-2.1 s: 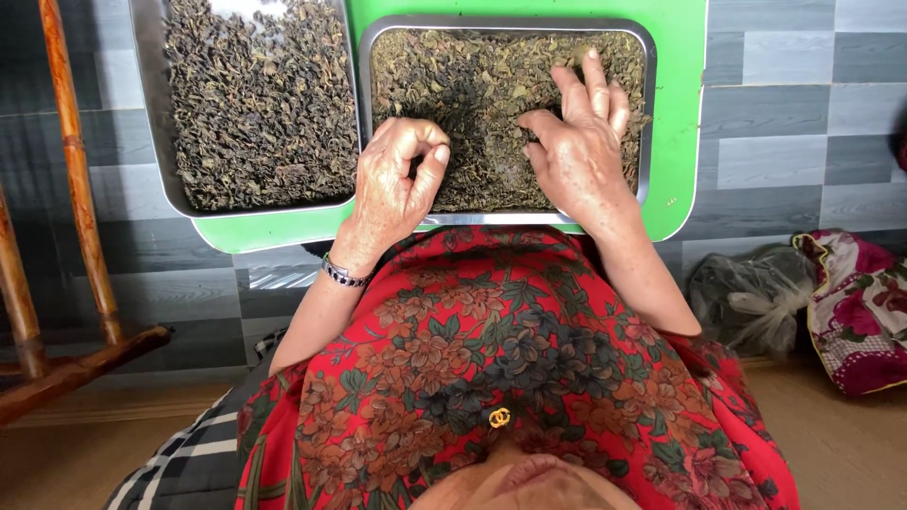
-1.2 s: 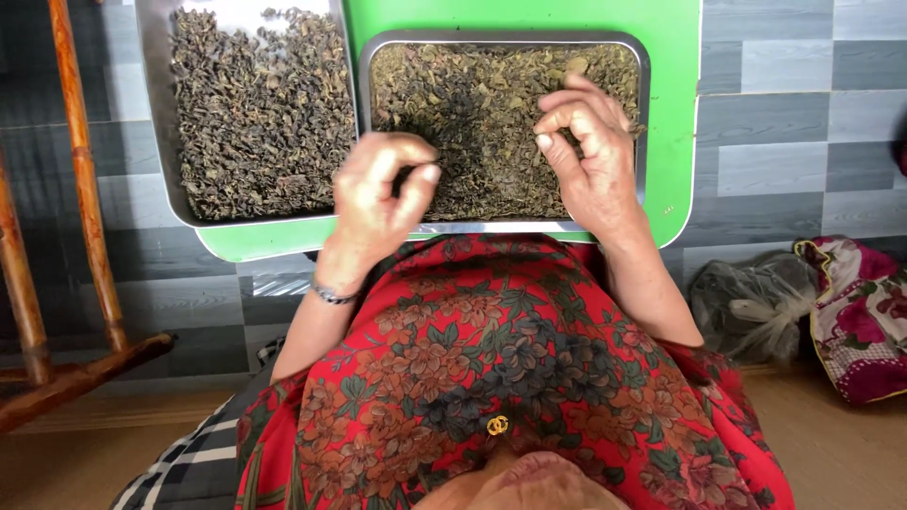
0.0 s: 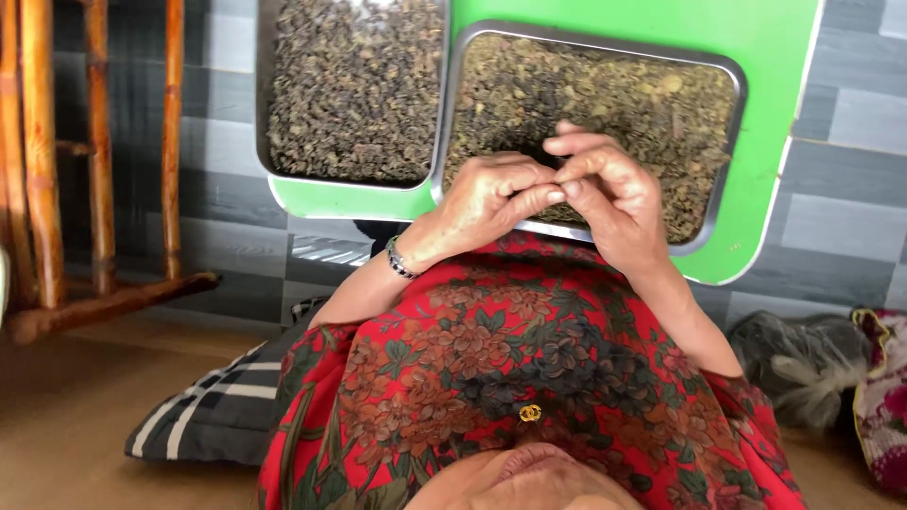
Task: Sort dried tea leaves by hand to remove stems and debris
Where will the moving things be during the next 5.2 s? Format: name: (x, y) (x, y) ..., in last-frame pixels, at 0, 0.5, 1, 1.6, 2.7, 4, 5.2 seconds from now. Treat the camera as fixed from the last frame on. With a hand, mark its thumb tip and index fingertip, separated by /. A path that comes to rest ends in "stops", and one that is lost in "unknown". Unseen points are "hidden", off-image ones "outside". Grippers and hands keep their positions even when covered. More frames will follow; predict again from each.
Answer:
left hand: (560, 192)/(566, 190) (447, 117)/(435, 120) (406, 100)/(398, 106) (447, 109)/(446, 104) (494, 109)/(485, 109) (514, 132)/(514, 134) (596, 204)/(609, 208)
right hand: (564, 185)/(558, 181) (560, 168)/(576, 128) (615, 141)/(614, 137) (567, 165)/(571, 162) (642, 142)/(649, 133) (675, 178)/(686, 167) (653, 227)/(636, 218)

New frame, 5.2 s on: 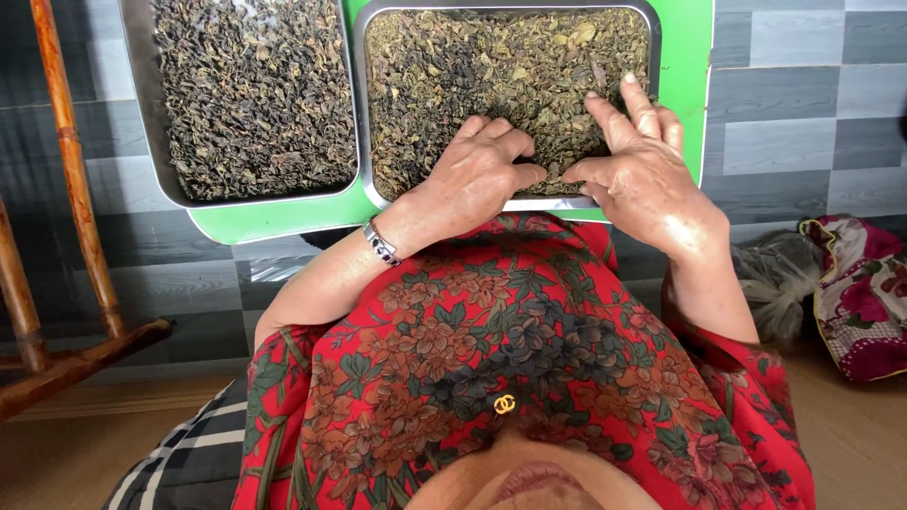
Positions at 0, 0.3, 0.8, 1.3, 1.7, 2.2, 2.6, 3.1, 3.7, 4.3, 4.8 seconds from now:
left hand: (526, 176)/(540, 177) (527, 180)/(540, 177) (524, 171)/(538, 153) (544, 154)/(549, 130) (514, 128)/(509, 122) (264, 100)/(259, 91) (273, 101)/(259, 82) (482, 133)/(477, 143) (506, 124)/(508, 123) (509, 125)/(514, 127) (496, 117)/(505, 114)
right hand: (586, 188)/(569, 182) (571, 192)/(563, 178) (570, 152)/(574, 147) (546, 140)/(544, 141) (589, 104)/(573, 100) (533, 159)/(534, 160) (509, 162)/(512, 154) (540, 116)/(551, 114) (542, 124)/(549, 122) (547, 124)/(549, 121) (548, 127)/(541, 117)

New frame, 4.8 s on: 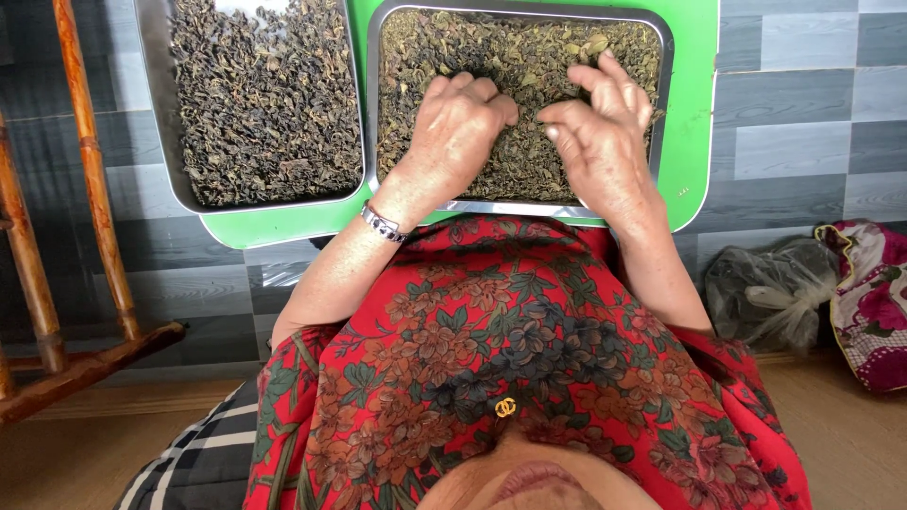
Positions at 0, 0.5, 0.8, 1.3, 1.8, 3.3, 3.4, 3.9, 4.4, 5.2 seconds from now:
left hand: (499, 121)/(508, 118) (507, 130)/(508, 133) (505, 126)/(505, 130) (520, 124)/(516, 135) (514, 118)/(531, 113) (505, 121)/(504, 120) (503, 122)/(505, 118) (519, 101)/(518, 96) (483, 104)/(498, 81) (302, 104)/(287, 84)
right hand: (550, 130)/(542, 120) (549, 141)/(539, 142) (547, 142)/(539, 139) (544, 135)/(541, 122) (548, 127)/(549, 111) (552, 128)/(552, 117) (552, 128)/(552, 117) (548, 129)/(550, 119) (536, 134)/(537, 120) (499, 143)/(515, 146)

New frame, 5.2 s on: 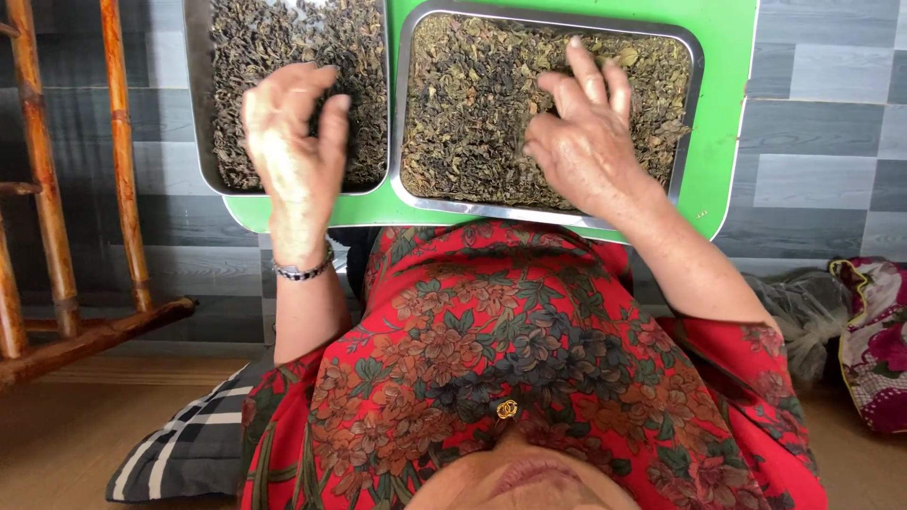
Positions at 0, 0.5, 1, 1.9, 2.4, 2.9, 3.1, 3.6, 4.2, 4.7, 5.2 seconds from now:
left hand: (341, 94)/(329, 72) (450, 113)/(446, 91) (474, 114)/(475, 97) (468, 115)/(468, 99) (498, 154)/(487, 154) (507, 123)/(515, 119) (503, 117)/(513, 116) (488, 108)/(507, 110) (495, 119)/(508, 120) (296, 99)/(312, 93) (237, 111)/(241, 112)
right hand: (530, 147)/(545, 152) (554, 111)/(554, 108) (560, 109)/(562, 111) (501, 122)/(513, 113) (535, 142)/(539, 132) (561, 127)/(554, 122) (564, 126)/(554, 127) (557, 131)/(549, 127) (557, 130)/(551, 128) (501, 101)/(501, 98) (354, 86)/(360, 92)

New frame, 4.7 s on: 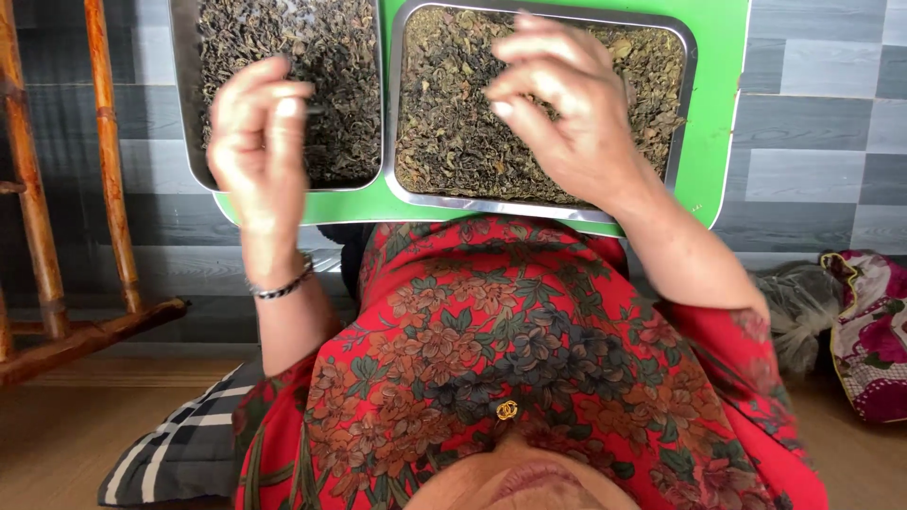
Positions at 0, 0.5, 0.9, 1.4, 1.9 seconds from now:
left hand: (287, 97)/(304, 91) (226, 109)/(231, 110) (328, 109)/(327, 108) (476, 133)/(479, 121) (517, 172)/(517, 156)
right hand: (497, 99)/(497, 96) (346, 83)/(352, 90) (513, 123)/(524, 128) (517, 153)/(514, 148) (546, 129)/(547, 130)

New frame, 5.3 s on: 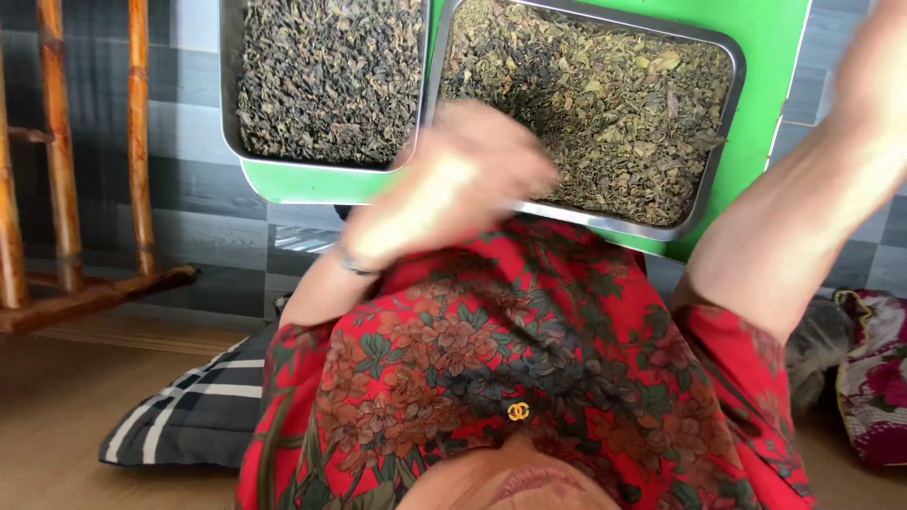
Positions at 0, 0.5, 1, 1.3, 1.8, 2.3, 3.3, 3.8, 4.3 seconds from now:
left hand: (531, 173)/(537, 189) (379, 96)/(384, 69) (378, 87)/(379, 78) (378, 79)/(379, 78) (523, 116)/(536, 122) (524, 110)/(543, 102) (498, 119)/(513, 114) (507, 123)/(519, 119) (561, 153)/(577, 123)

